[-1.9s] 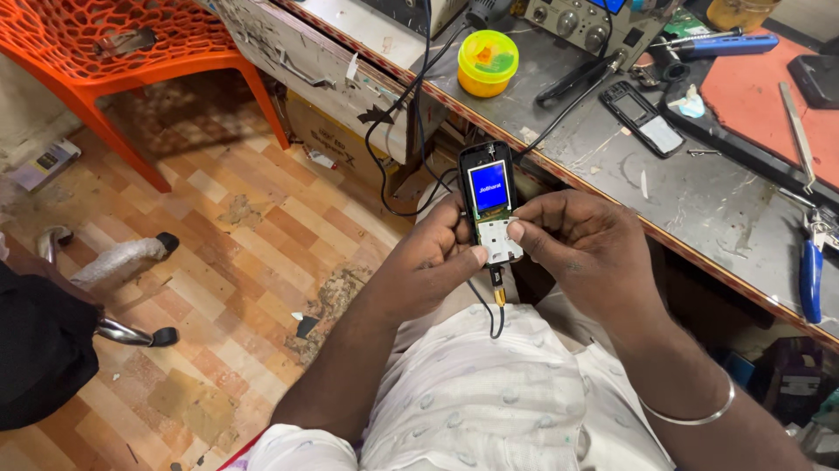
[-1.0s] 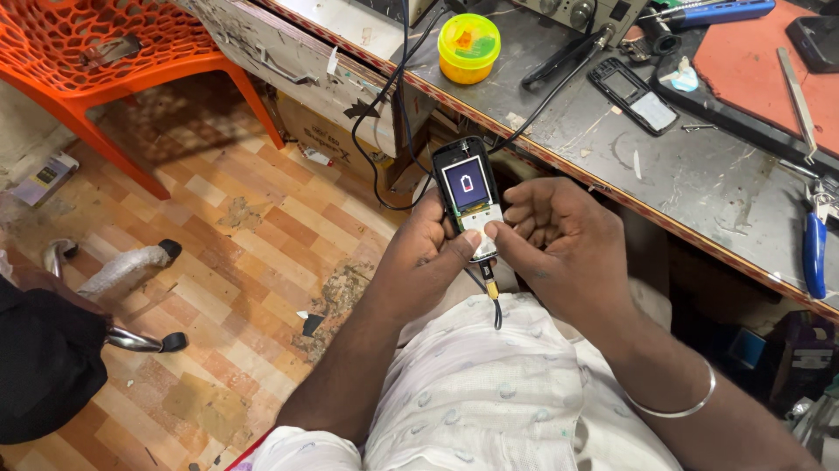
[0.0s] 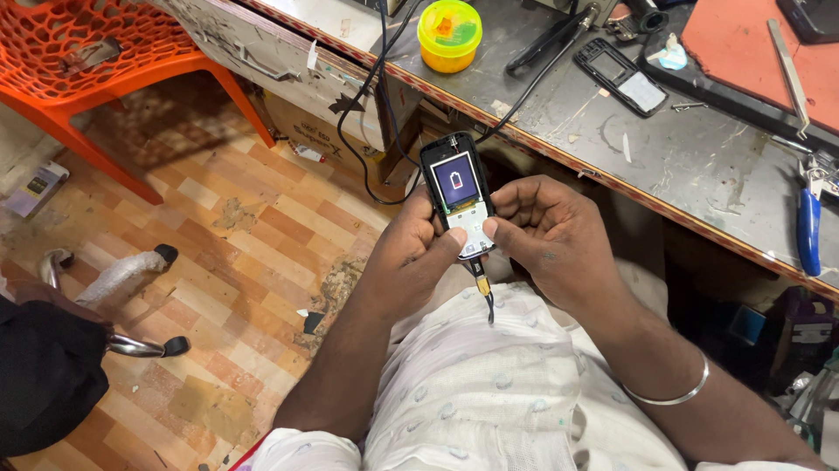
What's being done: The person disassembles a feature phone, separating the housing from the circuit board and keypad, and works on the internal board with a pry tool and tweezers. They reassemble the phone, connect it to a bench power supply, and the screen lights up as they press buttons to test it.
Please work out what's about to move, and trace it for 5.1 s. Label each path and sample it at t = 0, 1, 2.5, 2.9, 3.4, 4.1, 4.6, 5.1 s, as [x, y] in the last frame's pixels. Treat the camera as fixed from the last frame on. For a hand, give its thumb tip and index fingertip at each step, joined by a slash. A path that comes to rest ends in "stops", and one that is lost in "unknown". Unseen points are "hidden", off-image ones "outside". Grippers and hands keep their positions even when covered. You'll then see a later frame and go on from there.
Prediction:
black feature phone without front cover: [459, 196] [461, 196] [445, 180] [451, 186] [457, 189] [456, 191] [471, 198] [467, 197]
black power cable with yellow plug: [482, 284] [492, 283] [487, 264] [488, 265] [494, 272] [485, 277] [493, 277] [485, 279]
left hand: [459, 235]/[464, 188] [468, 238]/[469, 191] [462, 214]/[462, 181] [462, 220]/[461, 202] [460, 217]/[464, 209] [458, 223]/[460, 209] [471, 231]/[470, 219] [465, 230]/[462, 218]
right hand: [490, 226]/[494, 202] [493, 214]/[490, 202] [472, 219]/[471, 183] [471, 230]/[466, 196] [483, 225]/[473, 203] [485, 219]/[472, 209] [495, 221]/[488, 218] [487, 227]/[480, 219]

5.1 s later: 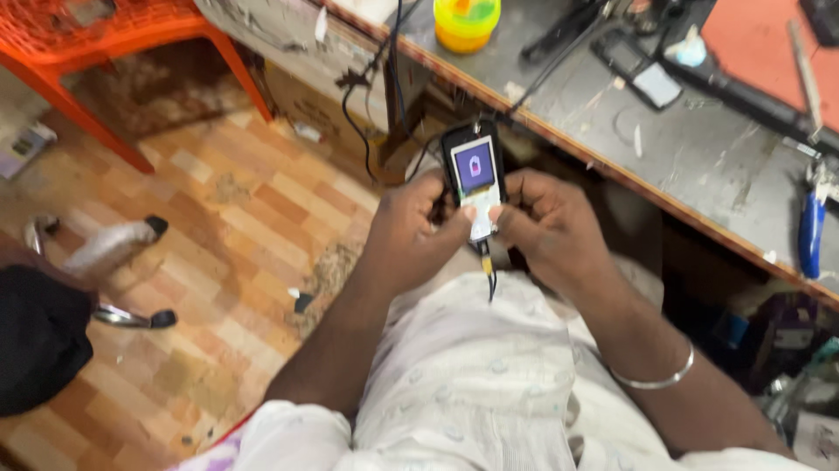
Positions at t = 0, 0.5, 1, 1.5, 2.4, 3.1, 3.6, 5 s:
black feature phone without front cover: [475, 181] [479, 176] [485, 167] [481, 170] [415, 150] [454, 177] [462, 191] [464, 188]
black power cable with yellow plug: [486, 264] [486, 262] [487, 257] [486, 259] [460, 231] [442, 268] [432, 276] [433, 274]
left hand: [470, 214]/[468, 202] [477, 220]/[478, 176] [484, 225]/[469, 145] [478, 216]/[473, 153] [428, 164]/[422, 151] [407, 153]/[462, 158] [414, 162]/[475, 172] [417, 184]/[465, 166]
right hand: [492, 212]/[485, 203] [498, 209]/[494, 203] [501, 201]/[497, 199] [498, 202]/[491, 197] [498, 192]/[516, 166] [447, 186]/[461, 129] [443, 165]/[461, 148] [449, 180]/[445, 179]

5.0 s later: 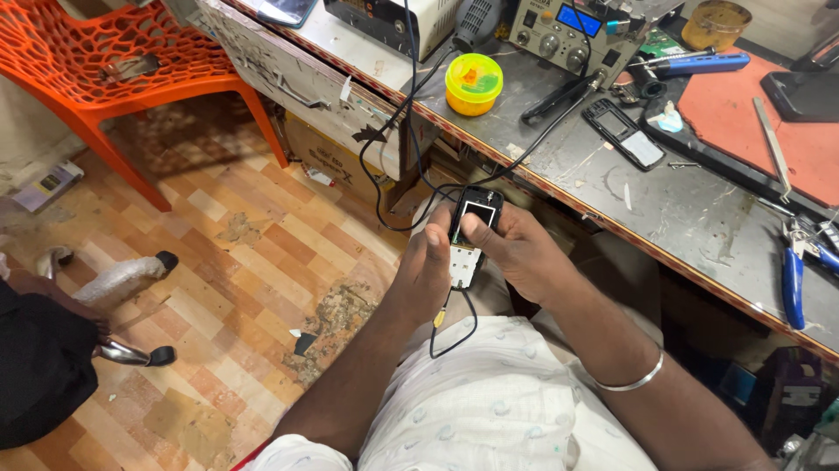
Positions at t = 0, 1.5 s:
right hand: [455, 230]/[452, 229] [489, 191]/[475, 228]

